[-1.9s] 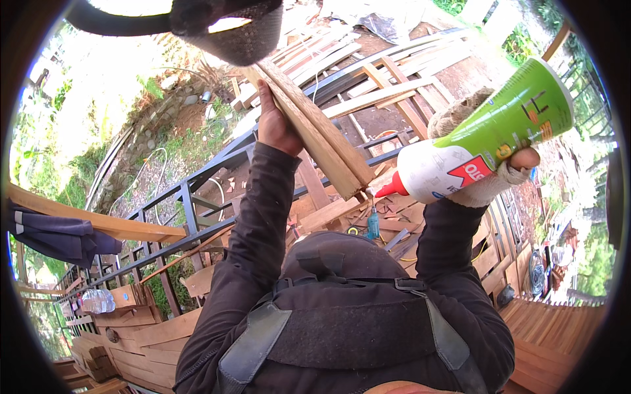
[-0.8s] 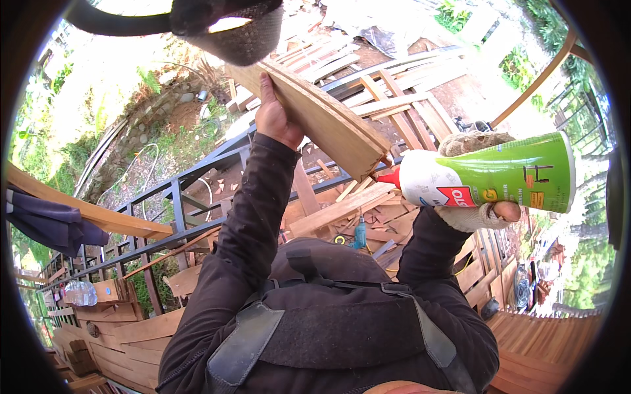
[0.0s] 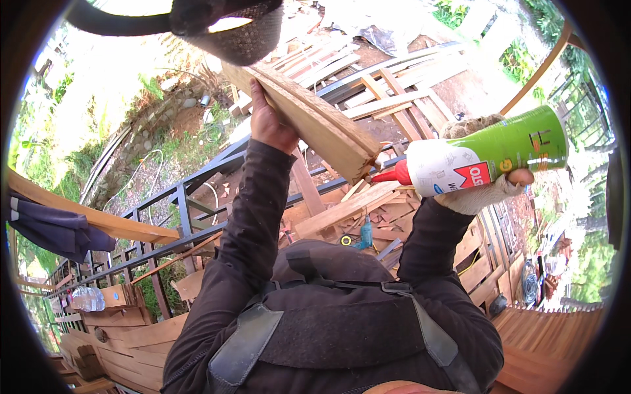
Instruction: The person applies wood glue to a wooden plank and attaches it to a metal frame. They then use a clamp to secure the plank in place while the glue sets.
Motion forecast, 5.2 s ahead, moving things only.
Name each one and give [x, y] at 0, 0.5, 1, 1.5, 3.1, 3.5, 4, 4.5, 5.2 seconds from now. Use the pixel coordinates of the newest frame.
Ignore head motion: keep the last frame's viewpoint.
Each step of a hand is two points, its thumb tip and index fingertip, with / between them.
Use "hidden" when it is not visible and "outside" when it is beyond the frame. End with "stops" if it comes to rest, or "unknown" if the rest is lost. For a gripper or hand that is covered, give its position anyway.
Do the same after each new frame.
green and white glue bottle: [478, 156] [464, 146] [489, 141] [483, 134] [456, 119] [478, 133] [478, 130] [469, 134] [479, 96]
short wooden plank with notched ends: [306, 120] [299, 127] [315, 131] [313, 127] [296, 132] [295, 120] [297, 115] [289, 110] [295, 121]
left hand: [250, 81]/[279, 73] [248, 85]/[283, 82] [270, 92]/[298, 88] [271, 89]/[298, 87] [247, 104]/[280, 95] [249, 103]/[278, 92] [249, 103]/[276, 90] [238, 104]/[265, 88] [251, 100]/[282, 87]
right hand: [526, 183]/[506, 123] [513, 156]/[488, 115] [534, 189]/[521, 119] [523, 175]/[510, 113] [511, 133]/[493, 93] [518, 161]/[510, 115] [497, 160]/[495, 122] [502, 163]/[491, 115] [509, 119]/[507, 88]

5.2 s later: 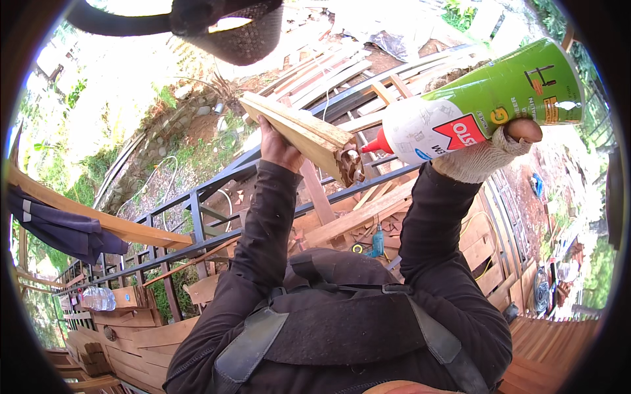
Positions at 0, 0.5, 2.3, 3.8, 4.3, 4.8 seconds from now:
green and white glue bottle: [478, 106] [476, 111] [288, 67] [180, 47] [275, 9] [316, 45]
short wooden plank with notched ends: [301, 134] [303, 139] [290, 137] [293, 139] [284, 135] [270, 146]
left hand: [257, 114]/[287, 100] [261, 114]/[291, 102] [301, 165]/[277, 152] [289, 163]/[276, 146] [282, 159]/[269, 144] [272, 157]/[264, 146]
right hand: [510, 130]/[508, 95] [527, 136]/[504, 91] outside outside [307, 8]/outside [340, 49]/[348, 40]

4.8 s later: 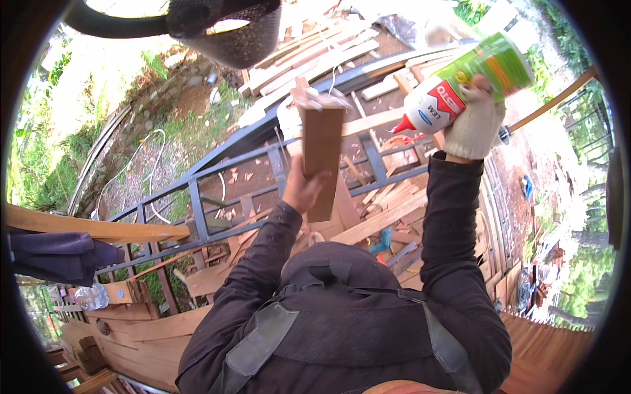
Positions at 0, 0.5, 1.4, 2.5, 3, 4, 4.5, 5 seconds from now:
green and white glue bottle: [461, 84] [402, 207] [384, 270] [376, 253] stops
short wooden plank with notched ends: [321, 156] [314, 188] [321, 213] [318, 188] [316, 186] stops
long wooden frame: [385, 219] [385, 219] [385, 219] [385, 219] [385, 219] [391, 189] [392, 193] [394, 195]
left hand: [324, 170]/[312, 154] [305, 180]/[302, 181] [299, 206]/[302, 209] [315, 187]/[311, 189] stops
right hand: [464, 85]/[470, 75] [406, 196]/[401, 197] [382, 270]/[389, 266] [382, 234]/[389, 232] [358, 217]/[362, 208] [357, 219]/[362, 219] stops

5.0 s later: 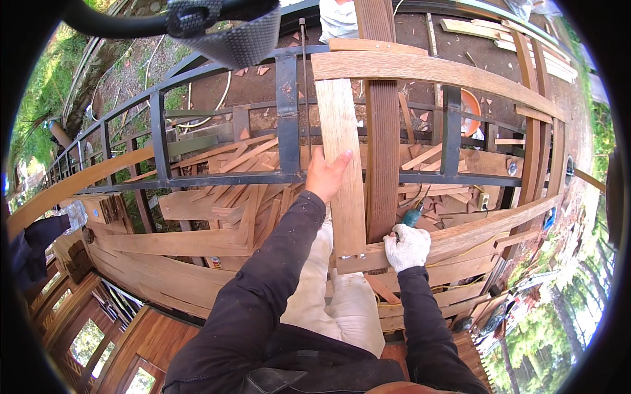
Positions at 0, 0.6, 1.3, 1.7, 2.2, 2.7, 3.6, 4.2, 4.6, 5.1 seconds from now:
short wooden plank with notched ends: [343, 167] [345, 173] [345, 178] [346, 181] [340, 175] stops
long wooden frame: [463, 236] [448, 243] [443, 239] [442, 239] [440, 238] [443, 237] [449, 238] stops
left hand: [348, 152]/[334, 149] [348, 146]/[336, 145] [345, 148]/[337, 142] [344, 145]/[333, 141] [328, 85]/[310, 64] [323, 46]/[319, 42] [289, 144]/[290, 138] [304, 293]/[303, 283] [327, 303]/[318, 301] [320, 270]/[316, 265]
right hand: [392, 235]/[397, 237] [392, 242]/[397, 241] [393, 234]/[398, 237] [391, 229]/[396, 233] [362, 282]/[364, 280] [330, 268]/[329, 270] [335, 274]/[335, 272] [357, 291]/[360, 288] [354, 299]/[357, 297] [354, 293]/[357, 289]

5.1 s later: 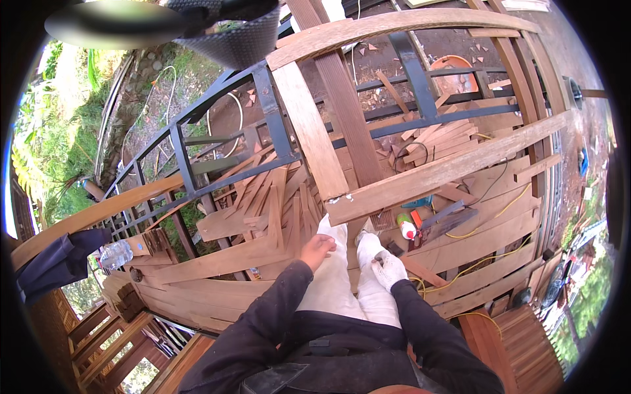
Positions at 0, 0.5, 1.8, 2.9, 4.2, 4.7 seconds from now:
long wooden frame: [454, 167] [454, 167] [430, 173] [453, 163] [469, 159] [470, 159]
left hand: [333, 241]/[331, 239] [344, 226]/[341, 213] [336, 220]/[328, 209] [329, 214]/[326, 204] [368, 36]/[355, 13] [372, 29]/[359, 12]
right hand: [374, 261]/[378, 258] [357, 224]/[356, 228] [349, 215]/[349, 221] [465, 146]/[459, 149] [463, 156]/[461, 154] [460, 157]/[463, 158]

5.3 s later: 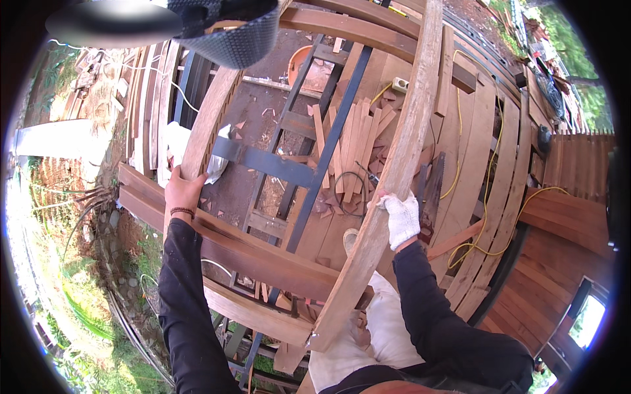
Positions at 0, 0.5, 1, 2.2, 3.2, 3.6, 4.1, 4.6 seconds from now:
short wooden plank with notched ends: [254, 315] [264, 320] [274, 325] [255, 317] [259, 314] [256, 307] [242, 302] [238, 294]
long wooden frame: [399, 172] [412, 170] [420, 175] [388, 241] [410, 222] [406, 222] [397, 210] [380, 212]
thin wooden strip: hidden [281, 309] [281, 309] [281, 309] [281, 309] [271, 327] hidden hidden
left hand: [204, 175]/[182, 169] [215, 184]/[192, 178] [228, 196]/[206, 189] [277, 330]/[283, 322] [279, 302]/[291, 289] [331, 300]/[342, 296] [310, 300]/[323, 298] [294, 317]/[309, 305]
right hand: [384, 196]/[388, 187] [397, 198]/[403, 191] [410, 199]/[414, 196] [408, 189]/[407, 193] [413, 185]/[410, 184] [407, 185]/[405, 185] [393, 190]/[390, 192] [384, 186]/[382, 188]

